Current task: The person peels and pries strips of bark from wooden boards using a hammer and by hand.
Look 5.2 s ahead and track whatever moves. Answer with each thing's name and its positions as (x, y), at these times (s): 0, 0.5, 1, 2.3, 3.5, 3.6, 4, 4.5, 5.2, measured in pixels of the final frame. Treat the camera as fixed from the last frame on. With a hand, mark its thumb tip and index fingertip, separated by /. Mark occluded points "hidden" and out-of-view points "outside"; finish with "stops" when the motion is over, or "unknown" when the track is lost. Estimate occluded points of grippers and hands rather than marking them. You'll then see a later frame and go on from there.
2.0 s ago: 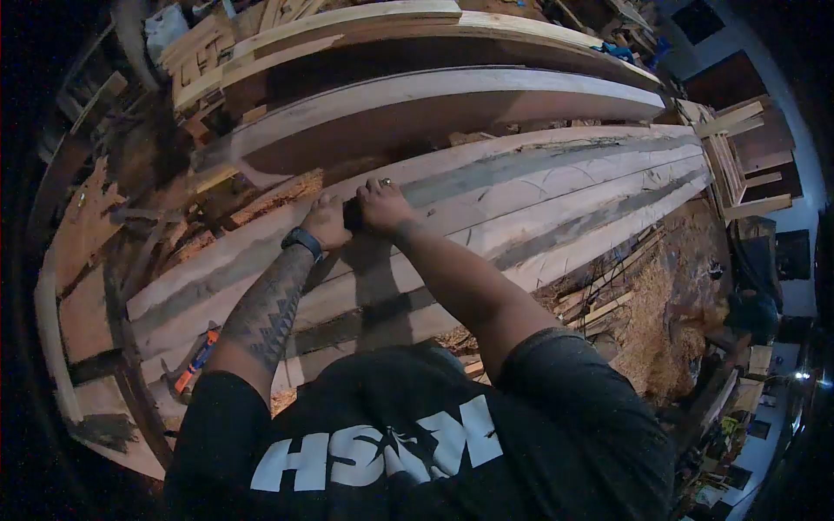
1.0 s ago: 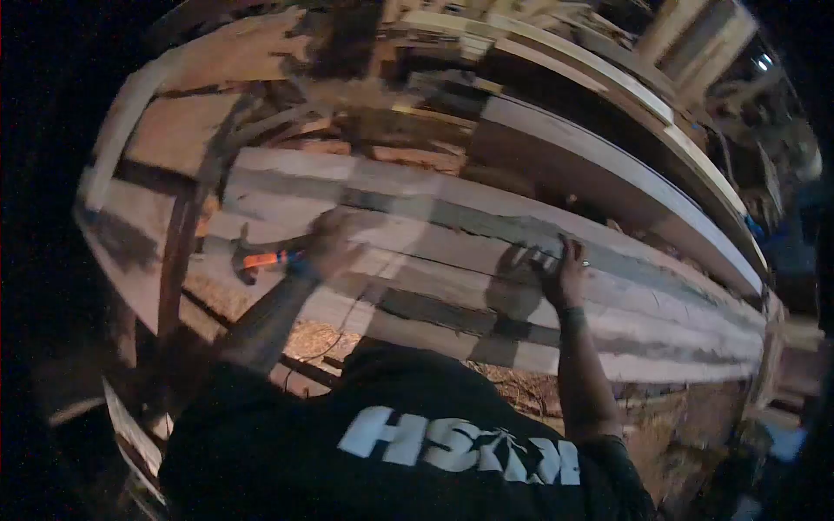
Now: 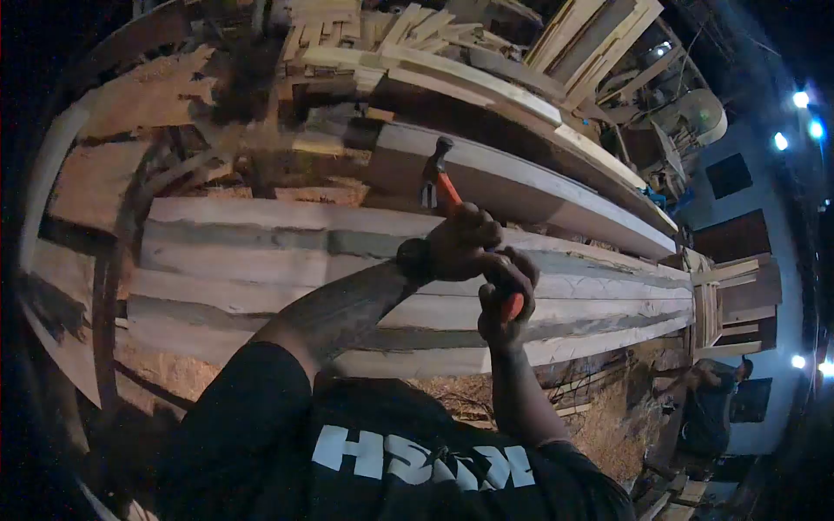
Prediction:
orange and black claw hammer: (459, 208) (454, 261) (485, 235) (476, 272) (718, 308) (737, 313) (702, 363) (631, 304) (417, 236)
long thin bark strip: hidden hidden hidden (588, 265) (589, 210) (572, 236) (423, 180) (83, 139) hidden
left hand: (494, 266)/(490, 251) (404, 256)/(399, 225) (383, 233)/(373, 208) (384, 230)/(383, 209) (505, 238)/(486, 231) (505, 238)/(486, 231) (423, 119)/(409, 122) (118, 185)/(119, 187) (282, 162)/(275, 138)
right hand: (476, 288)/(492, 265) (463, 319)/(471, 307) (513, 249)/(514, 245) (515, 305)/(529, 300) (746, 395)/(735, 383) (754, 407)/(744, 395) (755, 427)/(744, 420) (724, 326)/(701, 330) (399, 295)/(415, 277)

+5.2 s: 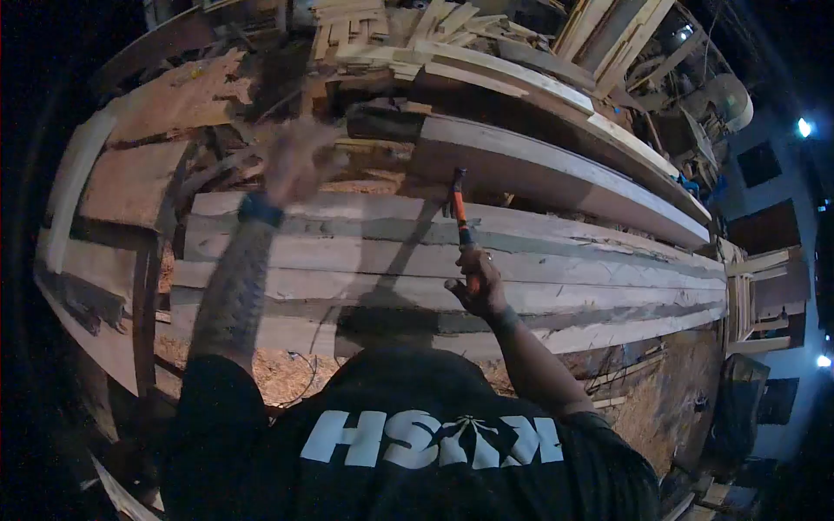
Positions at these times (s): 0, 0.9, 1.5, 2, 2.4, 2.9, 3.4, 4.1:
orange and black claw hammer: (463, 224) (458, 174) (405, 225) (422, 192) (393, 217) (401, 222) (413, 128) (401, 218)
left hand: (336, 155)/(327, 133) (347, 229)/(338, 198) (347, 230)/(336, 201) (347, 226)/(339, 197) (344, 227)/(335, 198) (347, 228)/(341, 199) (342, 225)/(344, 200) (343, 225)/(337, 201)
right hand: (451, 278)/(465, 261) (472, 142)/(475, 156) (379, 284)/(392, 270) (466, 154)/(458, 162) (380, 273)/(393, 260) (388, 266)/(399, 265) (402, 126)/(410, 131) (387, 273)/(400, 267)

